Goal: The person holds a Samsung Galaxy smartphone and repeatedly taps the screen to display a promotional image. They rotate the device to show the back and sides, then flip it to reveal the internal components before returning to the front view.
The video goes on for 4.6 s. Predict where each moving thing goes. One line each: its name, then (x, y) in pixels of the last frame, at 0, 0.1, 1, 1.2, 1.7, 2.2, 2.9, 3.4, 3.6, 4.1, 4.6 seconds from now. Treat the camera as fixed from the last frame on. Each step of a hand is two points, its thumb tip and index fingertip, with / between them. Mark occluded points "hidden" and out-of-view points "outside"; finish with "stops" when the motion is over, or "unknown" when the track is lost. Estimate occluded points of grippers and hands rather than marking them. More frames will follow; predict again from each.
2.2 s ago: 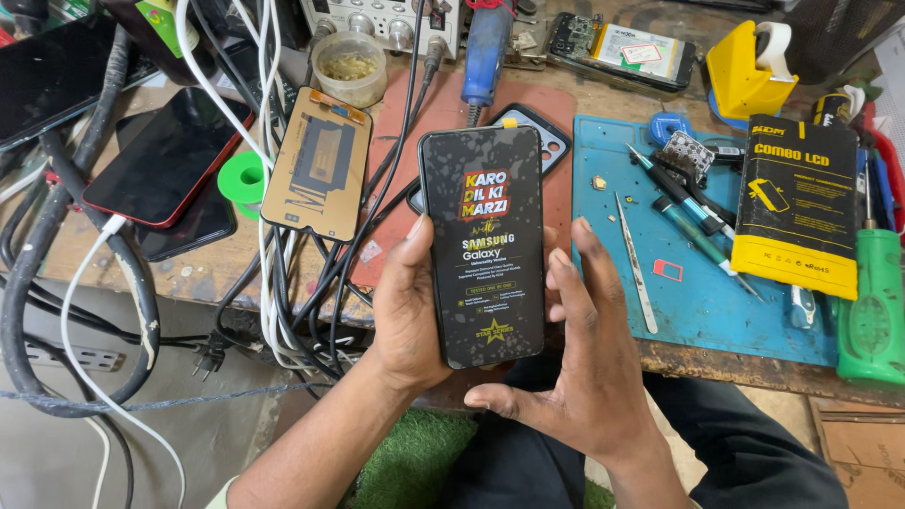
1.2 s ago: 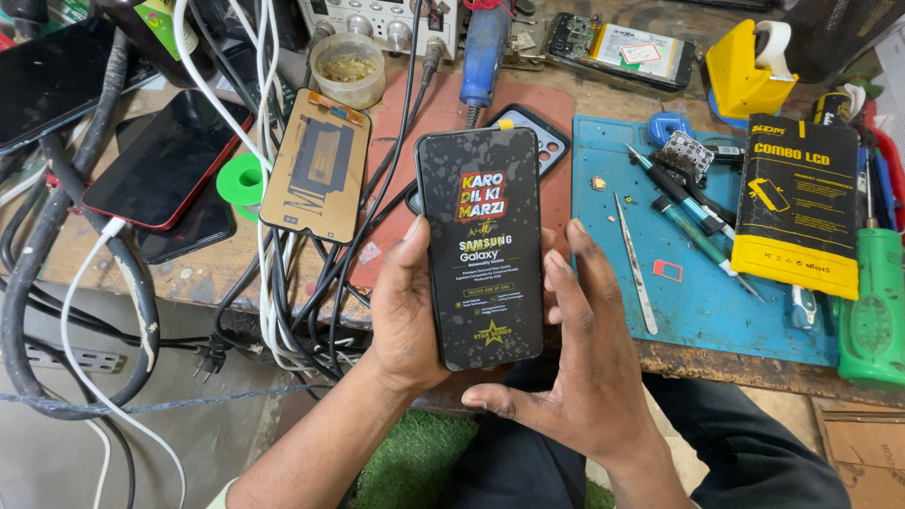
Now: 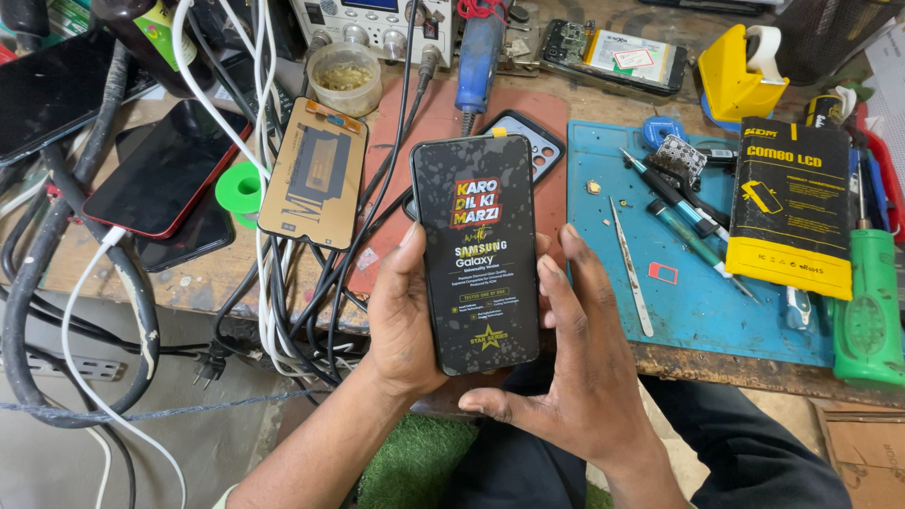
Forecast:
black Samsung smartphone with printed screen film: (478, 254) (478, 258) (479, 270) (482, 270) (486, 272) (491, 271) (491, 264) stops
left hand: (411, 226)/(503, 214) (411, 229)/(504, 216) (412, 239)/(510, 227) (416, 239)/(514, 227) (419, 241)/(514, 229) (424, 240)/(517, 228) (426, 232)/(521, 223) stops
right hand: (466, 413)/(550, 259) (465, 415)/(549, 263) (468, 427)/(553, 276) (471, 429)/(557, 277) (474, 430)/(561, 279) (478, 430)/(565, 275) (480, 422)/(568, 271) stops

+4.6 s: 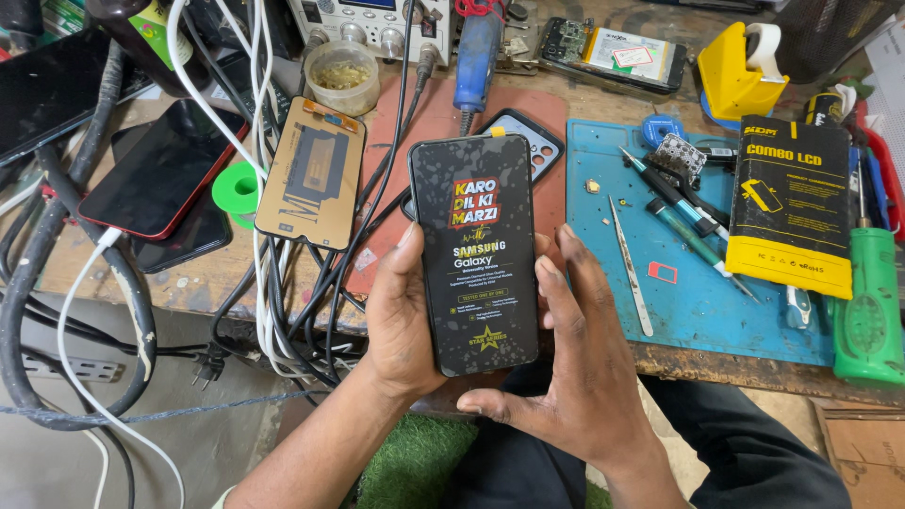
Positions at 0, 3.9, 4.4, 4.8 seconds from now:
black Samsung smartphone with printed screen film: (475, 254) hidden (384, 205) (392, 203)
right hand: (465, 410)/(547, 259) (371, 346)/(445, 189) (375, 376)/(405, 244) (396, 412)/(404, 294)

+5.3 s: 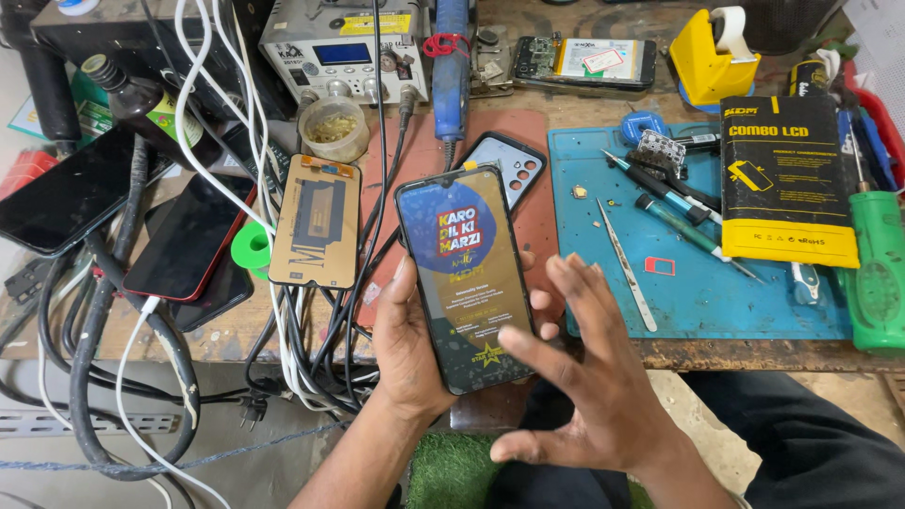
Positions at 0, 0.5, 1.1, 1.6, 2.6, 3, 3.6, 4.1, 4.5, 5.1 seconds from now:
black Samsung smartphone with printed screen film: (465, 279) (477, 285) (477, 283) (472, 278) (486, 290) (487, 290) (486, 290) (488, 291) (464, 267) (405, 276)
left hand: (400, 256)/(490, 233) (408, 259)/(508, 241) (413, 256)/(515, 242) (405, 258)/(498, 234) (422, 272)/(524, 257) (422, 275)/(525, 264) (422, 276)/(521, 258) (420, 272)/(519, 255) (393, 242)/(486, 220) (317, 250)/(402, 205)
right hand: (498, 459)/(513, 331) (519, 411)/(557, 279) (515, 398)/(547, 268) (509, 456)/(544, 335) (496, 470)/(525, 332) (501, 500)/(507, 392) (506, 438)/(536, 320) (536, 329)/(587, 255) (504, 455)/(507, 440) (400, 371)/(395, 354)

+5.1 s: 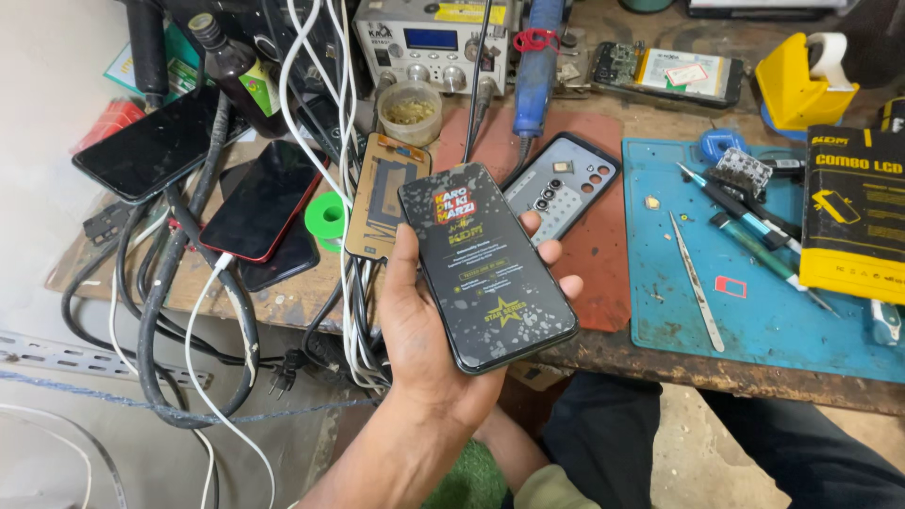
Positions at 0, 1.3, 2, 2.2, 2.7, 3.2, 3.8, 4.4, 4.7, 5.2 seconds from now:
black Samsung smartphone with printed screen film: (482, 263) (452, 265) (466, 260) (496, 266) (519, 273) (528, 285) (527, 288) (529, 292) (532, 293) (541, 287)
black USB charging cable: hidden (533, 378) (552, 383) (561, 378) (568, 399) (573, 414) (573, 419) (575, 422) (576, 425) (575, 412)
left hand: (400, 227)/(489, 192) (353, 238)/(452, 187) (369, 252)/(484, 191) (408, 251)/(520, 200) (429, 264)/(576, 231) (425, 284)/(588, 249) (428, 291)/(584, 250) (424, 294)/(584, 238) (427, 300)/(593, 240) (458, 276)/(602, 265)
right hand: (433, 359)/(427, 343) (542, 412)/(549, 386) (554, 406)/(562, 383) (561, 400)/(577, 371) (554, 411)/(578, 388) (559, 426)/(587, 398) (558, 430)/(589, 402) (559, 434)/(591, 407) (558, 435)/(591, 405) (558, 420)/(584, 399)

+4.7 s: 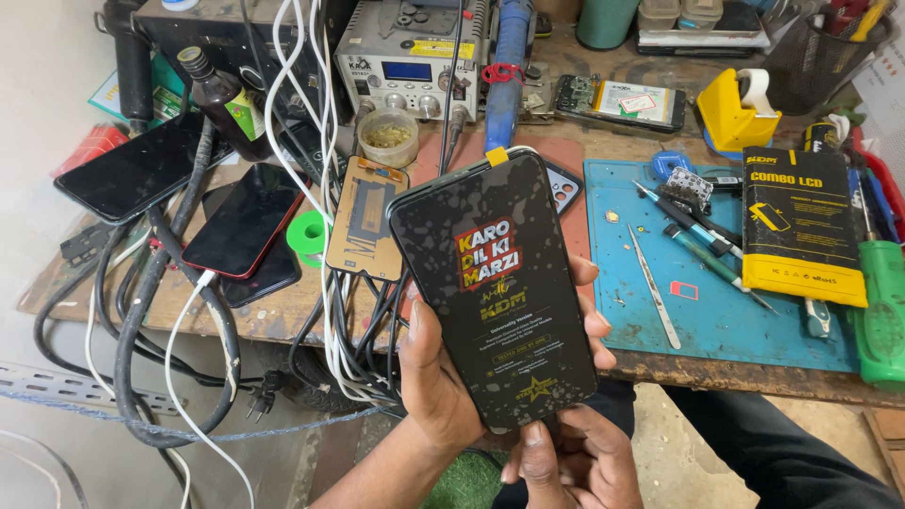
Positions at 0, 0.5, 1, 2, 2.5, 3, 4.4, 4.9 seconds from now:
black Samsung smartphone with printed screen film: (499, 293) (510, 290) (525, 295) (514, 288) (511, 287) (509, 288) (510, 289) (505, 284)
black USB charging cable: (552, 426) (550, 413) stops
left hand: (404, 300)/(553, 245) (434, 282)/(565, 269) (460, 285)/(568, 264) (446, 276)/(554, 249) (443, 278)/(551, 251) (442, 280)/(551, 252) (441, 279)/(553, 254) (434, 274)/(539, 243)
right hand: (535, 436)/(565, 406) (534, 422)/(558, 400) (530, 412)/(554, 398) (534, 408)/(560, 391) (537, 405)/(563, 386) (536, 405)/(561, 388) (537, 406)/(558, 390) (564, 418)/(554, 390)

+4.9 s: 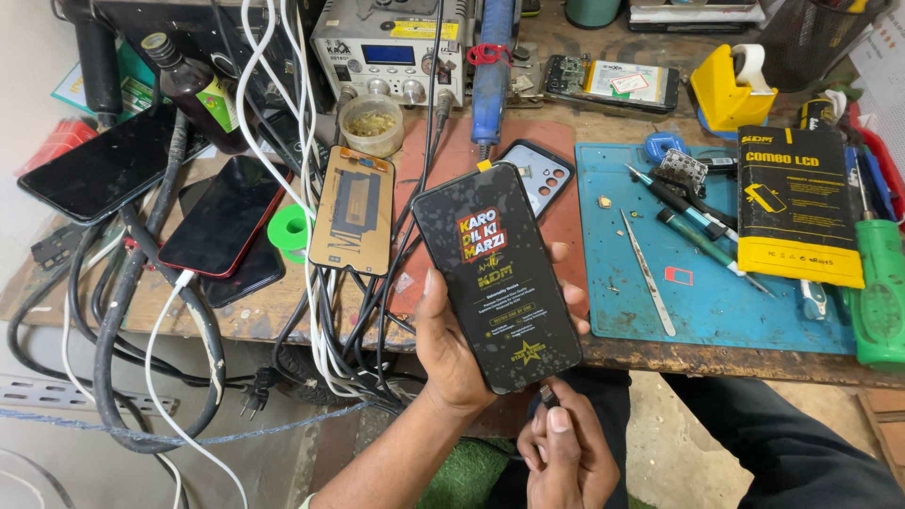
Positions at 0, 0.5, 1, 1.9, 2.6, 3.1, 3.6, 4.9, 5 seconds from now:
black Samsung smartphone with printed screen film: (498, 277) (486, 271) (495, 274) (517, 282) (524, 285) (530, 285) stops
black USB charging cable: (549, 397) (544, 394) (551, 397) (538, 433) hidden hidden hidden hidden hidden
left hand: (425, 268)/(532, 233) (409, 258)/(503, 216) (425, 260)/(526, 225) (455, 264)/(555, 243) (463, 262)/(565, 246) (469, 260)/(571, 253) stops
right hand: (559, 408)/(550, 380) (544, 405)/(548, 391) (552, 411)/(552, 398) (569, 406)/(586, 382) (555, 444)/(581, 390) (557, 442)/(565, 401) (556, 441)/(562, 399) (587, 421)/(594, 396) (561, 434)/(564, 409)

